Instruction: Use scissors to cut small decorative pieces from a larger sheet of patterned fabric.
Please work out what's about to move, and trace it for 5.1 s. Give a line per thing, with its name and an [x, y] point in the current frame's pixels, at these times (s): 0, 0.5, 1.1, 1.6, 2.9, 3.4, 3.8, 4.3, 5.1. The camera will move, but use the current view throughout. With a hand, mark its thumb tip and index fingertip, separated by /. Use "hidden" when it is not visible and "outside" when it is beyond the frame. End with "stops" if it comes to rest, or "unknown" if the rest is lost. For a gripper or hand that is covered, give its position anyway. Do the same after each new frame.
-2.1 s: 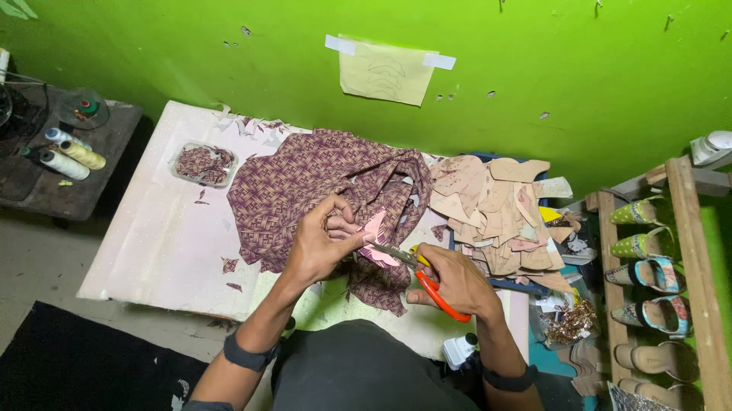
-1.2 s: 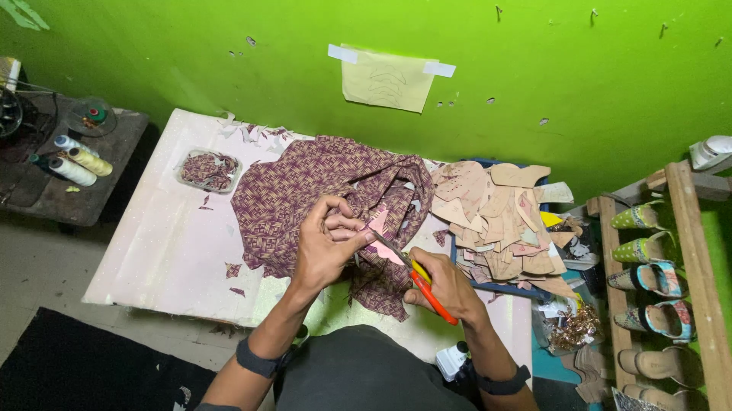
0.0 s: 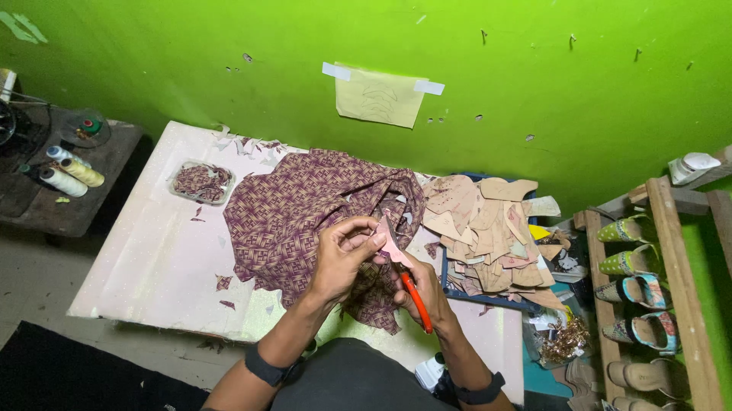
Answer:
scissors with orange and yellow handles: [400, 266] [404, 266] [425, 251] [440, 233] [432, 233] [424, 235] [423, 236] [407, 255] [386, 262]
small pink template: [390, 243] [398, 246] [386, 235] [382, 234] [387, 244] [383, 250] [384, 242] [359, 216] [362, 207]
small purple patterned fabric piece: hidden hidden hidden hidden [389, 233] [380, 235] [383, 231] [361, 206] [364, 196]
left hand: [382, 237]/[383, 228] [390, 241]/[391, 232] [376, 235]/[371, 228] [369, 240]/[363, 233] [381, 257]/[378, 234] [381, 251]/[382, 243] [382, 248]/[382, 234] [365, 225]/[356, 209] [370, 215]/[358, 203]
right hand: [400, 300]/[380, 257] [401, 296]/[385, 268] [410, 272]/[411, 258] [397, 239]/[412, 237] [396, 244]/[413, 239] [395, 247]/[412, 240] [394, 245]/[411, 239] [400, 273]/[395, 264] [384, 281]/[374, 274]

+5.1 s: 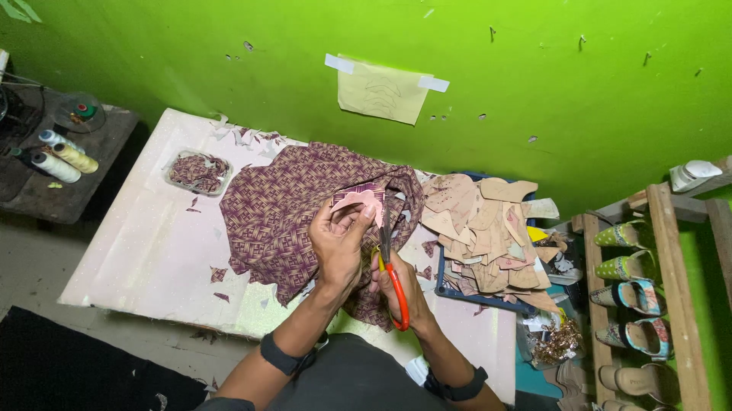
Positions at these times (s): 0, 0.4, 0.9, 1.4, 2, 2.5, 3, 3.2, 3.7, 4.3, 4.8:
scissors with orange and yellow handles: [387, 258] [383, 256] [389, 252] [393, 253] [402, 260] [400, 259] [400, 260] [423, 244] [437, 235] [397, 266] [393, 267]
small pink template: [364, 202] [360, 199] [369, 205] [370, 207] [369, 209] [376, 216] [376, 214] [376, 219] [384, 239] [359, 212] [353, 209]
small purple patterned fabric piece: [366, 192] [362, 190] [368, 195] [370, 196] [371, 198] [376, 203] [377, 203] [381, 208] [387, 228] [364, 201] [355, 199]
left hand: [372, 210]/[360, 198] [367, 208]/[357, 199] [375, 215]/[366, 202] [375, 216]/[367, 201] [372, 221]/[367, 205] [380, 229]/[376, 212] [379, 227]/[374, 211] [378, 232]/[375, 216] [386, 241]/[386, 229] [360, 211]/[358, 203] [355, 209]/[352, 201]
right hand: [384, 276]/[373, 269] [381, 278]/[371, 269] [387, 271]/[378, 264] [391, 273]/[386, 273] [398, 283]/[397, 277] [398, 283]/[394, 276] [402, 286]/[393, 276] [400, 263]/[403, 253] [394, 243]/[413, 238] [393, 284]/[393, 283] [387, 281]/[398, 287]

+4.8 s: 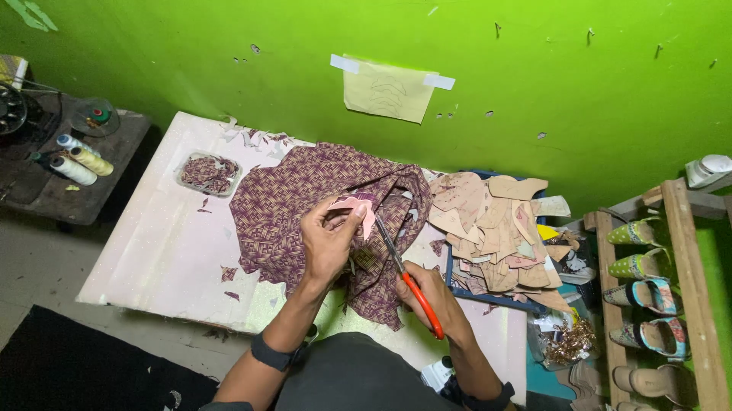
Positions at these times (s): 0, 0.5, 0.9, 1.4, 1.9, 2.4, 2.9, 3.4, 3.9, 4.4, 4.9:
scissors with orange and yellow handles: [400, 268] [405, 274] [403, 270] [400, 264] [397, 259] [415, 252] [398, 266] [401, 264] [429, 246] [431, 240] [405, 269]
small pink template: [360, 210] [353, 207] [360, 211] [369, 218] [377, 221] [376, 225] [374, 226] [377, 230] [386, 256] [391, 248] [372, 226]
small purple patterned fabric piece: [363, 200] [355, 196] [363, 201] [372, 207] [380, 211] [379, 215] [377, 215] [381, 219] [391, 246] [393, 236] [376, 216]
left hand: [362, 210]/[359, 202] [354, 204]/[350, 198] [362, 212]/[360, 204] [371, 218]/[368, 210] [379, 220]/[376, 216] [379, 226]/[377, 218] [375, 227]/[377, 218] [377, 230]/[379, 221] [388, 257]/[389, 252] [389, 243]/[389, 239] [371, 225]/[370, 222]
right hand: [394, 282]/[404, 289] [402, 289]/[410, 300] [401, 286]/[405, 296] [392, 277]/[402, 282] [393, 276]/[392, 274] [402, 268]/[403, 263] [398, 287]/[396, 283] [404, 291]/[404, 288] [396, 259]/[412, 253] [401, 248]/[414, 249] [398, 286]/[400, 286]

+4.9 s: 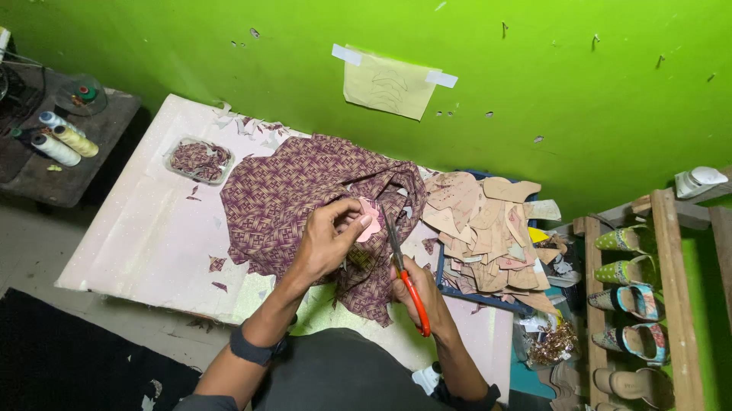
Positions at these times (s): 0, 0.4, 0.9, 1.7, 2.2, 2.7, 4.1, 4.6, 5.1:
scissors with orange and yellow handles: [400, 265] [396, 266] [396, 264] [400, 261] [431, 249] [433, 247] [398, 269] stops
small pink template: [369, 220] [376, 224] [376, 224] [390, 230] [391, 248] [393, 245] [379, 245] [387, 248] [378, 246]
small purple patterned fabric piece: [374, 210] [381, 215] [381, 215] [392, 217] [395, 237] [396, 236] hidden [391, 239] hidden
left hand: [369, 219]/[368, 216] [375, 224]/[370, 211] [374, 225]/[369, 212] [387, 231]/[382, 217] [389, 249]/[385, 237] [391, 245]/[393, 237] [379, 240]/[378, 240] [387, 244]/[390, 242] [375, 243]/[377, 239]
right hand: [394, 282]/[395, 281] [390, 285]/[389, 283] [399, 289]/[392, 287] [400, 287]/[390, 281] [399, 257]/[413, 253] [401, 250]/[415, 251] [394, 297]/[398, 288] [397, 294]/[393, 288] [387, 283]/[399, 288]

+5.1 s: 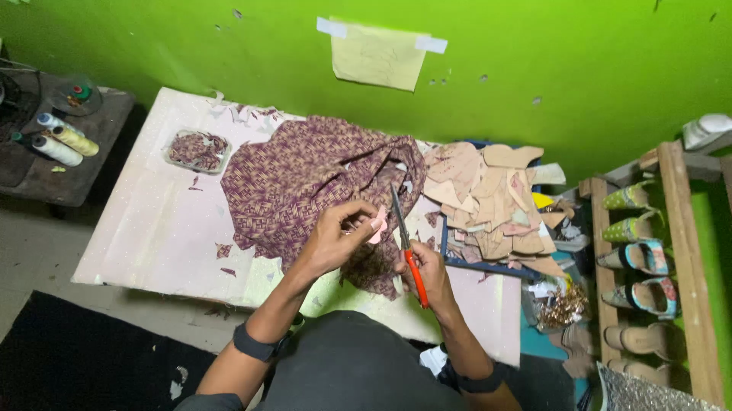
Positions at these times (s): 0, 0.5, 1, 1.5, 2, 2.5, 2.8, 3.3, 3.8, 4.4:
scissors with orange and yellow handles: [406, 245] [395, 292] [381, 299] [368, 310] [370, 292] [352, 290] stops
small pink template: [379, 225] [372, 263] [370, 276] [304, 340] outside outside [120, 350] [122, 229] hidden hidden
small purple patterned fabric piece: hidden hidden hidden hidden outside outside [105, 344] [113, 233] [131, 158] hidden
large purple patterned fabric: [321, 192] [321, 192] [321, 192] [321, 192] [321, 192] [321, 192] [321, 192] [321, 192] [321, 192] [305, 182]
left hand: [375, 222]/[377, 217] [374, 260]/[375, 259] [371, 276]/[371, 271] [300, 343]/[301, 334] outside outside [104, 341]/[106, 341] [110, 242]/[106, 233] [119, 158]/[119, 152] [141, 180]/[139, 186]
right hand: [391, 261]/[404, 266] [394, 295]/[394, 303] [382, 306]/[382, 316] [365, 329]/[378, 311] [364, 308]/[377, 305] [139, 403]/[146, 398] [114, 331]/[117, 328] [113, 233]/[117, 227] [141, 156]/[148, 159] [182, 205]/[187, 208]

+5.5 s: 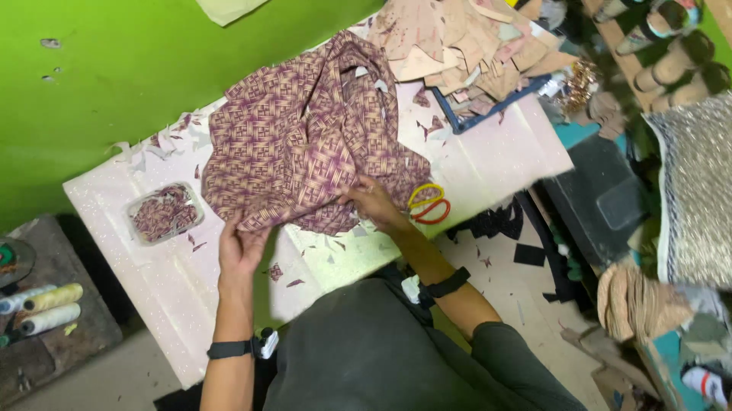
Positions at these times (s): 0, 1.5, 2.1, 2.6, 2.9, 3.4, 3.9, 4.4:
small pink template: hidden hidden [273, 215] [247, 228] [247, 240] [255, 244] [254, 245] [253, 236]
large purple patterned fabric: [311, 146] [336, 139] [332, 133] [337, 136] [336, 140] stops
left hand: [242, 211]/[251, 202] [239, 228]/[242, 213] [221, 223]/[240, 213] [217, 226]/[240, 212] [215, 228]/[239, 214] [249, 246]/[244, 218] [247, 248]/[234, 214] [247, 241]/[227, 213]
right hand: [348, 190]/[346, 187] [292, 213]/[295, 203] [267, 217]/[259, 202] [257, 223]/[259, 216] [257, 238]/[260, 228] [264, 238]/[264, 230] [282, 250]/[291, 244] [274, 221]/[271, 213]

